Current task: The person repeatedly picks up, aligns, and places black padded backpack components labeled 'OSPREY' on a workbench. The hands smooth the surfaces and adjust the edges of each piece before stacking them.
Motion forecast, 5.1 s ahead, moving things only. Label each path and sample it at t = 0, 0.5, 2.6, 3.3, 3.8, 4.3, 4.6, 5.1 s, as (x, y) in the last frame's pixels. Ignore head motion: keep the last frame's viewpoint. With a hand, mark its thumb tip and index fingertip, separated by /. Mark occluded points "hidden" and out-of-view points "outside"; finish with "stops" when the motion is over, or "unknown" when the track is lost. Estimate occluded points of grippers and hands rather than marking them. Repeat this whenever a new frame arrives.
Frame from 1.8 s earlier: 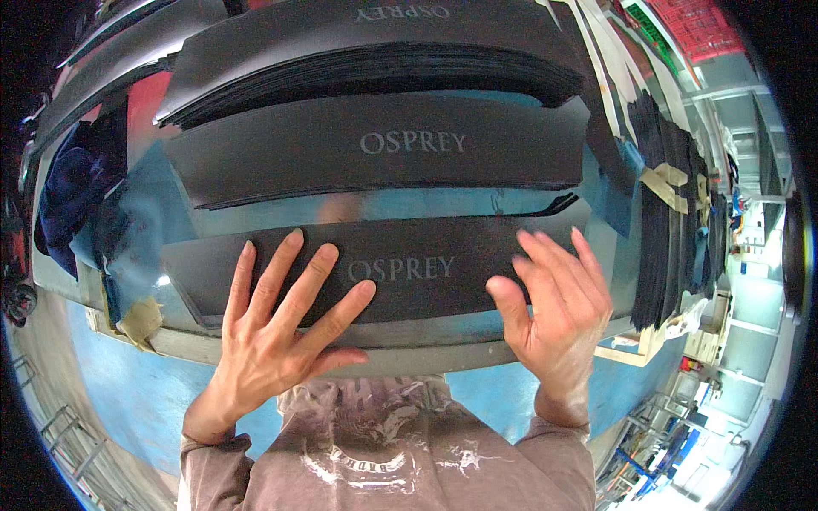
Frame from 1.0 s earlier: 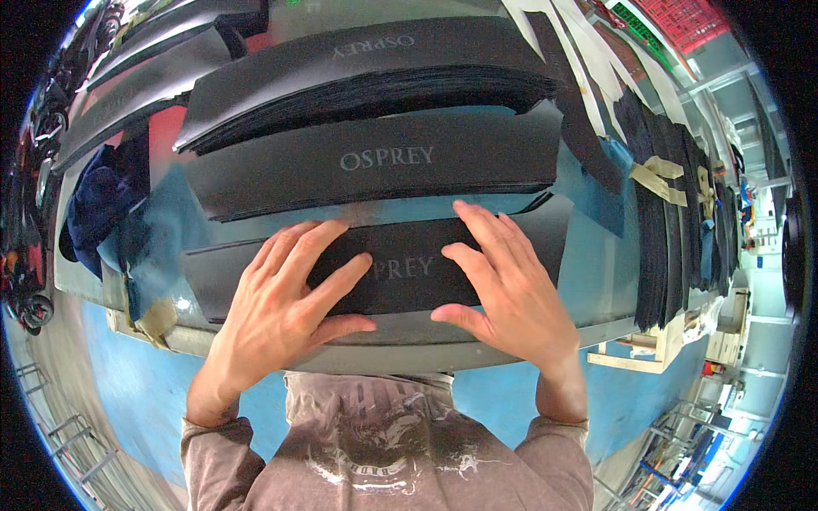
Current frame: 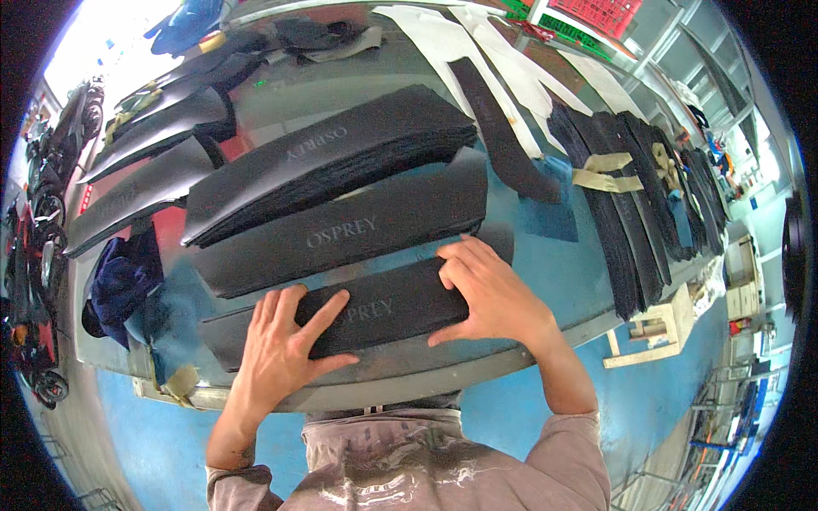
left hand: (351, 362)/(345, 295) (350, 365)/(341, 297) (433, 274)/(446, 240) (308, 287)/(324, 257) (276, 273)/(268, 251) (247, 286)/(244, 257) (250, 282)/(246, 256) (237, 289)/(234, 264)
right hand: (434, 344)/(455, 286) (424, 198)/(456, 206) (357, 211)/(357, 198) (367, 262)/(378, 243) (399, 262)/(394, 233) (419, 242)/(408, 215) (423, 236)/(412, 208) (442, 225)/(416, 196)

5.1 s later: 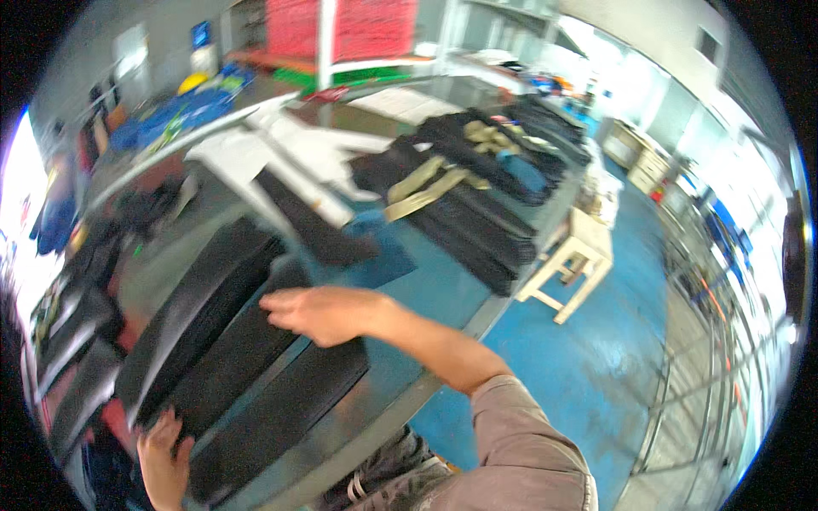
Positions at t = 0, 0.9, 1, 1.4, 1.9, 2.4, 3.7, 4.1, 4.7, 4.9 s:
black OSPREY panel: (230, 367) (227, 372) (231, 385) (277, 431) (271, 432) (271, 432) hidden hidden hidden hidden
black OSPREY panel: hidden hidden (204, 385) (204, 385) (204, 385) (225, 382) (270, 431) hidden hidden hidden
black OSPREY panel: hidden hidden hidden hidden hidden hidden (230, 384) (269, 432) stops
left hand: (188, 444)/(176, 426) (174, 445)/(172, 434) (172, 456)/(169, 445) (233, 504)/(219, 488) (203, 466)/(187, 449) (187, 445)/(186, 429) (179, 454)/(176, 438) (219, 485)/(197, 465) (191, 435)/(185, 426) (172, 432)/(166, 419)
right hand: (301, 327)/(271, 316) (313, 302)/(296, 298) (323, 304)/(300, 304) (389, 386)/(349, 367) (327, 354)/(298, 325) (318, 319)/(295, 316) (326, 314)/(298, 308) (352, 366)/(322, 347) (308, 325)/(304, 318) (306, 309)/(297, 300)

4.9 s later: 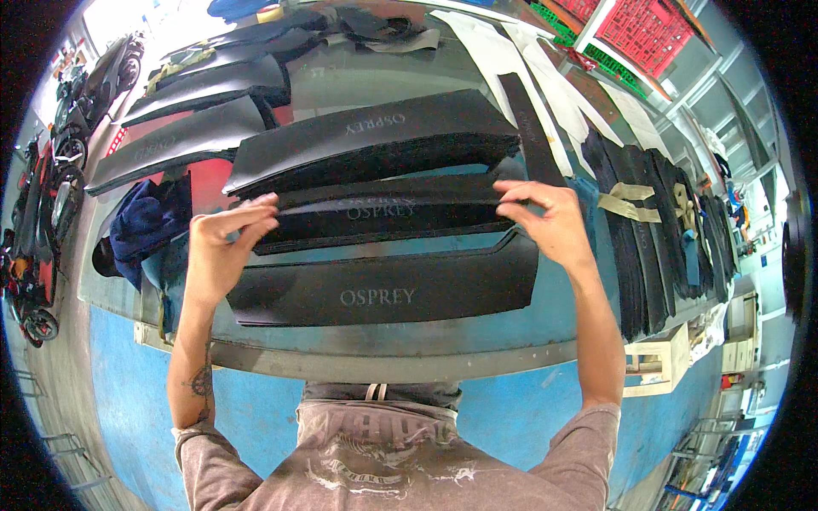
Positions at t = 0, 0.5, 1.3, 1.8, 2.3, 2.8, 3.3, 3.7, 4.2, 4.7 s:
black OSPREY panel: (383, 211) (376, 292) (376, 292) hidden hidden hidden hidden hidden hidden hidden
black OSPREY panel: hidden (376, 214) (377, 215) (377, 288) stops
left hand: (266, 229)/(271, 212) (277, 315)/(269, 277) (274, 238)/(280, 228) (290, 351)/(286, 301) (365, 379)/(340, 279) (365, 379)/(341, 280) (314, 349)/(272, 260) (296, 346)/(250, 258) (299, 348)/(255, 265) (290, 250)/(294, 219)
right hand: (503, 212)/(501, 198) (507, 296)/(498, 260) (493, 224)/(487, 217) (506, 316)/(485, 279) (477, 306)/(485, 259) (482, 294)/(497, 255) (535, 255)/(554, 216) (541, 246)/(558, 222) (506, 259)/(540, 225) (483, 226)/(472, 193)

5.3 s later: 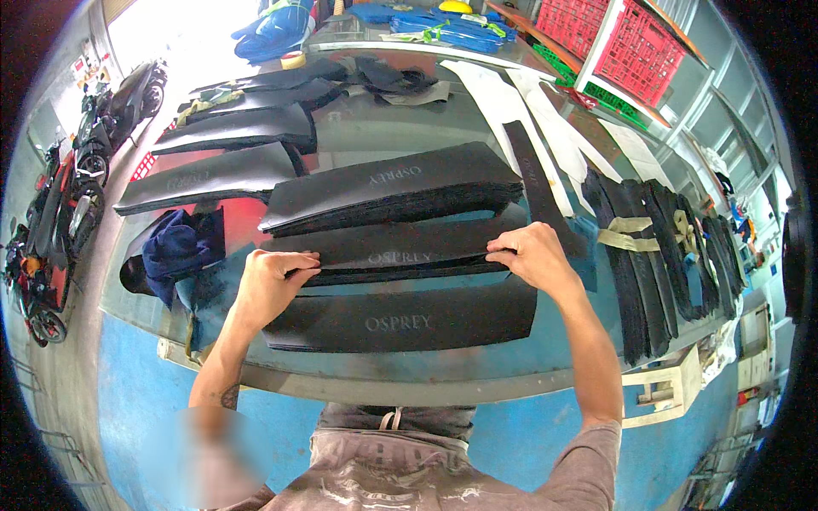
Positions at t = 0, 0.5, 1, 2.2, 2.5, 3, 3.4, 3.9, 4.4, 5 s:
black OSPREY panel: (400, 250) (402, 214) (396, 322) hidden hidden hidden hidden hidden hidden hidden
black OSPREY panel: hidden (398, 251) (398, 251) (397, 324) (397, 322) (397, 322) hidden hidden hidden hidden
black OSPREY panel: hidden hidden hidden (399, 257) (399, 257) (394, 271) (395, 321) (394, 325) (394, 325) hidden
black OSPREY panel: hidden hidden hidden hidden hidden hidden (404, 253) (406, 251) (403, 293) (401, 326)
left hand: (313, 272)/(314, 263) (267, 244)/(284, 225) (284, 355)/(300, 329) (291, 355)/(299, 333) (300, 289)/(305, 264) (270, 292)/(288, 275) (296, 356)/(295, 321) (307, 280)/(309, 272) (272, 317)/(284, 307) (307, 283)/(314, 263)
right hand: (494, 257)/(494, 248) (535, 233)/(514, 209) (514, 344)/(498, 313) (506, 348)/(496, 325) (505, 276)/(496, 245) (531, 279)/(512, 257) (509, 349)/(495, 311) (502, 262)/(498, 254) (523, 305)/(509, 295) (501, 263)/(491, 244)

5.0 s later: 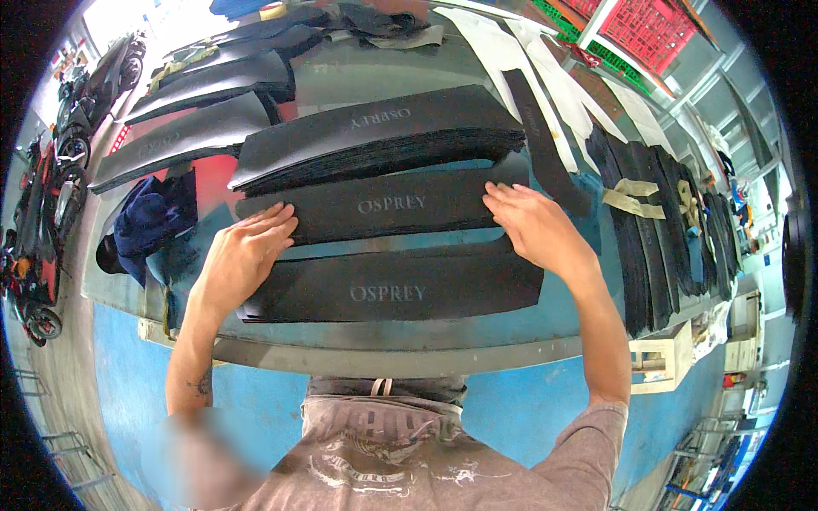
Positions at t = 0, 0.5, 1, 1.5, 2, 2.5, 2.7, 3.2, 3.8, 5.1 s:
black OSPREY panel: (391, 204) (391, 216) (393, 289) (397, 287) (403, 283) (392, 287) (383, 292) (383, 292) (383, 292) hidden
black OSPREY panel: hidden hidden (389, 206) (389, 206) (389, 206) (389, 206) (389, 206) (388, 208) (396, 257) (391, 288)
left hand: (284, 245)/(291, 222) (255, 244)/(268, 223) (303, 348)/(290, 276) (310, 352)/(307, 262) (309, 351)/(308, 261) (313, 337)/(306, 256) (290, 254)/(290, 217) (274, 246)/(285, 232) (249, 291)/(261, 281) (285, 243)/(287, 234)
right hand: (501, 220)/(490, 198) (532, 222)/(519, 206) (502, 336)/(539, 232) (518, 314)/(549, 236) (505, 325)/(484, 232) (489, 328)/(479, 226) (494, 238)/(489, 196) (498, 220)/(494, 213) (542, 270)/(532, 257) (497, 219)/(493, 214)

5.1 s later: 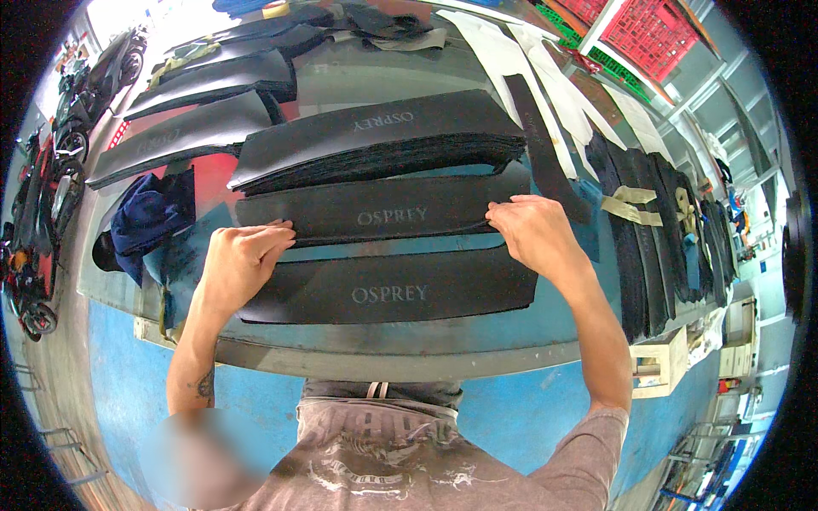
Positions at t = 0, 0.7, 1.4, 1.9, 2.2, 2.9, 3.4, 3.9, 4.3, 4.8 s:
black OSPREY panel: (391, 213) (386, 288) (386, 290) (390, 291) stops
left hand: (284, 242)/(287, 234) (265, 316)/(275, 303) (342, 335)/(345, 290) (357, 335)/(362, 292) (357, 336)/(361, 291) (357, 339)/(364, 293) (356, 342)/(362, 295) (356, 343)/(361, 294) (356, 336)/(360, 293) (364, 344)/(389, 320)
right hand: (497, 223)/(493, 217) (514, 308)/(500, 291) (436, 337)/(431, 319) (410, 333)/(408, 322) (408, 334)/(403, 321) (412, 335)/(407, 322) (416, 339)/(403, 325) (419, 348)/(401, 323) (417, 330)/(413, 316) (412, 331)/(407, 316)

